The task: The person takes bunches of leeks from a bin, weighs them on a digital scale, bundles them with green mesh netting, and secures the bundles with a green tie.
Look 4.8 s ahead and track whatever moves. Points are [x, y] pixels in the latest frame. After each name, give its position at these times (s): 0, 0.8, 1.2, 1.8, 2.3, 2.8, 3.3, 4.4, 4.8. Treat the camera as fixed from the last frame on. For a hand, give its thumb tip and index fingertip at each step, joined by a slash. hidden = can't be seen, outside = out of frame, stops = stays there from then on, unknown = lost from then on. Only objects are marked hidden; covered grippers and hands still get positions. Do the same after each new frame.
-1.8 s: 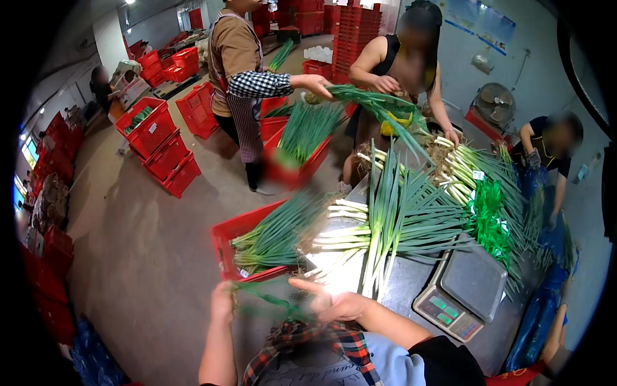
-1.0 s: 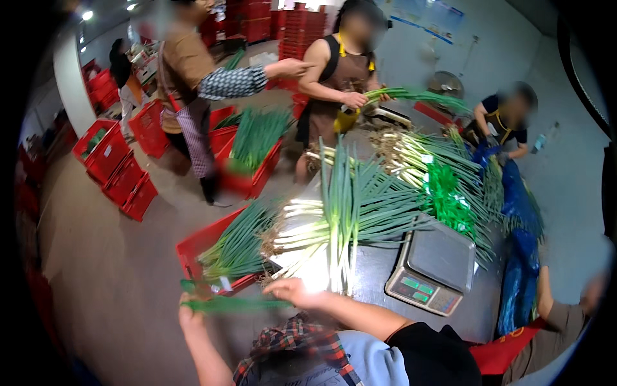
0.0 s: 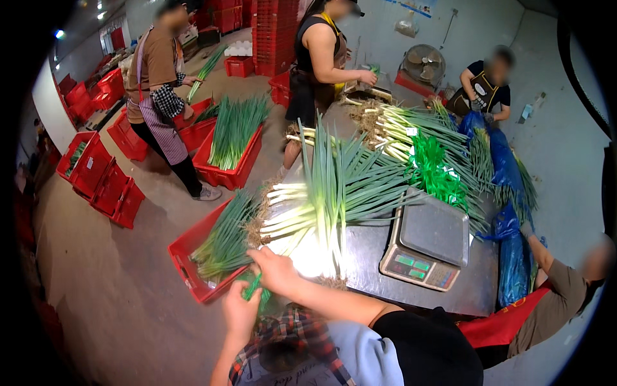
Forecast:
green mesh net sleeve: [254, 288] [256, 269] [230, 294] [240, 298] [225, 292] [250, 315] [311, 331] [317, 288] [324, 288]
left hand: [254, 290]/[245, 288] [231, 279]/[231, 278] [196, 288]/[198, 288] [205, 301]/[224, 289] [191, 268]/[193, 256] [239, 308]/[228, 272] [311, 322]/[310, 310] [320, 275]/[323, 274] [323, 271]/[324, 270]
right hand: [257, 269]/[253, 252] [265, 226]/[263, 233] [275, 266]/[276, 275] [262, 276]/[241, 235] [256, 300]/[242, 281] [287, 321]/[283, 320] [341, 339]/[338, 332] [314, 267]/[310, 271] [338, 275]/[337, 265]

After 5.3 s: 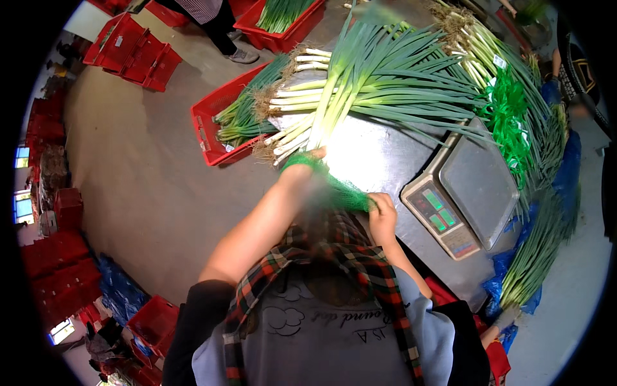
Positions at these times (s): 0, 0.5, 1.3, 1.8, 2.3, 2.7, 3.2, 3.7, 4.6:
green mesh net sleeve: [333, 186] [315, 161] [297, 178] [285, 193] [265, 191] [130, 174] [100, 149] [136, 99] hidden
bunch of leeks: [342, 87] [357, 83] [326, 112] [323, 117] [282, 114] [138, 115] [102, 133] [126, 94] hidden
left hand: [325, 149]/[329, 152] [330, 144]/[333, 145] [295, 196]/[289, 181] [276, 214]/[271, 201] [241, 233]/[241, 220] [183, 234]/[165, 207] [108, 130]/[114, 122] [126, 80]/[125, 77] [354, 19]/[357, 17]
right hand: [372, 199]/[371, 199] [314, 197]/[314, 184] [382, 107]/[401, 86] [377, 38]/[381, 40] [325, 122]/[302, 108] [121, 99]/[131, 75] [65, 117]/[82, 112] [127, 39]/[136, 22] [496, 138]/[500, 141]

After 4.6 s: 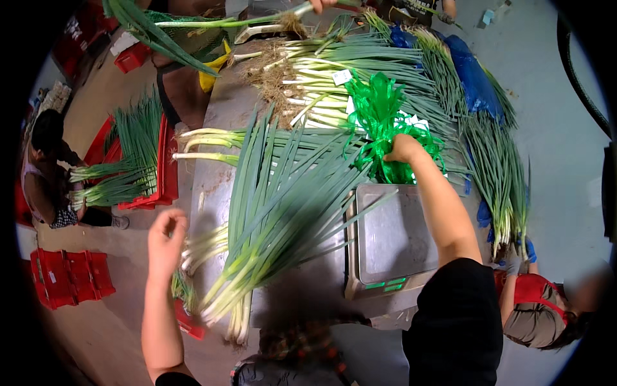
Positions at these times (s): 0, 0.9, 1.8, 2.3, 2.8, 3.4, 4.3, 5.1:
green mesh net sleeve: hidden [510, 165] outside outside outside hidden hidden outside
left hand: [183, 221]/[183, 216] [366, 147]/[367, 135] unknown
right hand: [391, 154]/[397, 152] [569, 193]/[564, 187] [253, 381]/[249, 377] outside outside outside outside outside

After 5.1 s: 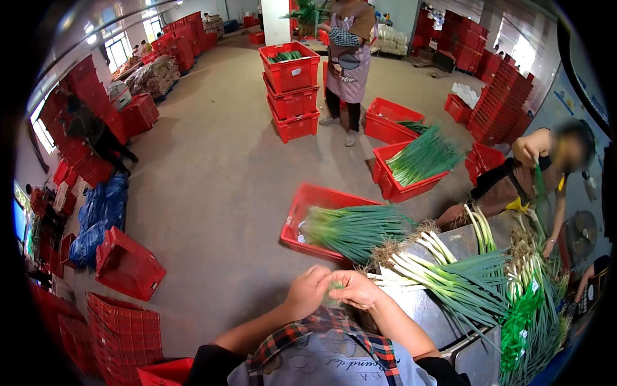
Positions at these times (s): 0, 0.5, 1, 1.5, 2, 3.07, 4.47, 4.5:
green mesh net sleeve: [335, 289] [329, 267] [323, 277] [315, 271] [310, 277] [330, 268] [299, 276] [301, 277]
left hand: [329, 278]/[328, 276] [324, 272]/[315, 266] [314, 277]/[313, 277] [295, 261]/[295, 261] [290, 256]/[291, 259] [325, 282]/[325, 277] [273, 248]/[274, 247] [278, 255]/[278, 254]
right hand: [331, 292]/[327, 286] [320, 272]/[327, 273] [312, 283]/[323, 285] [328, 277]/[331, 274] [327, 285]/[326, 283] [338, 269]/[334, 269] [329, 311]/[324, 311] [339, 299]/[337, 299]

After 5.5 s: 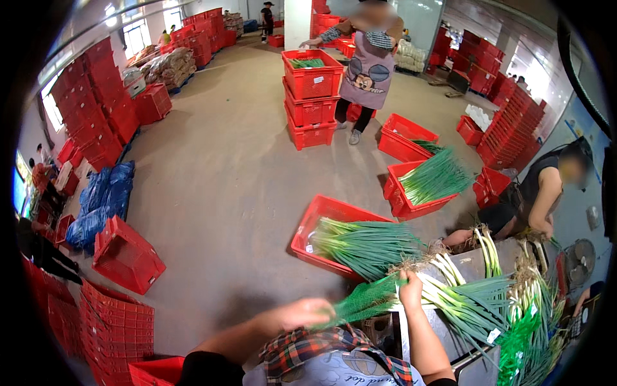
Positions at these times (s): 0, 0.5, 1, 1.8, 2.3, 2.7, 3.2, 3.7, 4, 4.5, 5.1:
green mesh net sleeve: [364, 301] [381, 295] [370, 290] [357, 292] [346, 285] [376, 268] [391, 269] [390, 305] [380, 305] [380, 265] [368, 245]
left hand: [325, 314]/[330, 309] [343, 309]/[345, 305] [325, 293]/[325, 294] [348, 295]/[351, 273] [315, 261]/[317, 257] [342, 268]/[345, 257] [360, 263]/[358, 256] [381, 268]/[390, 287] [383, 300]/[396, 311] [380, 232]/[402, 237] [384, 226]/[380, 203]
right hand: [400, 278]/[398, 280] [411, 266]/[412, 272] [403, 263]/[404, 272] [370, 270]/[370, 281] [372, 300]/[370, 301] [399, 258]/[408, 257] [425, 253]/[418, 252] [438, 301]/[413, 298] [422, 278]/[412, 293] [355, 282]/[349, 281] [382, 259]/[390, 247]

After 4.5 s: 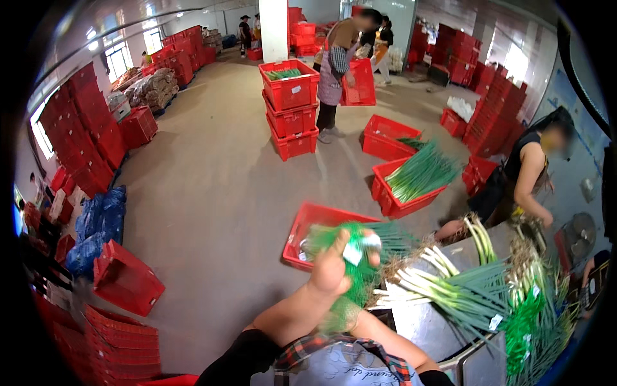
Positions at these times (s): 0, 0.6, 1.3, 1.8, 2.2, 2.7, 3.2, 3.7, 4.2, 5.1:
green mesh net sleeve: [349, 265] [336, 248] [317, 302] [345, 291] [375, 289] [369, 271] [373, 285] [366, 284] [406, 279] [384, 321]
bunch of leeks: [451, 294] [451, 294] [451, 294] [455, 285] [457, 269] [457, 274] [447, 292] [436, 295] [441, 284] [458, 319]
left hand: [335, 233]/[360, 236] [349, 227]/[343, 205] [324, 233]/[331, 234] [364, 249]/[359, 243] [393, 242]/[400, 247] [400, 252]/[394, 224] [411, 275]/[408, 268] [394, 264]/[395, 260] [410, 257]/[413, 250] [294, 288]/[299, 265]
right hand: [332, 284]/[327, 284] [352, 259]/[358, 246] [339, 330]/[334, 326] [415, 287]/[419, 271] [422, 280]/[420, 266] [423, 284]/[424, 270] [412, 288]/[416, 273] [359, 247]/[363, 248] [458, 298]/[459, 301] [447, 346]/[437, 316]

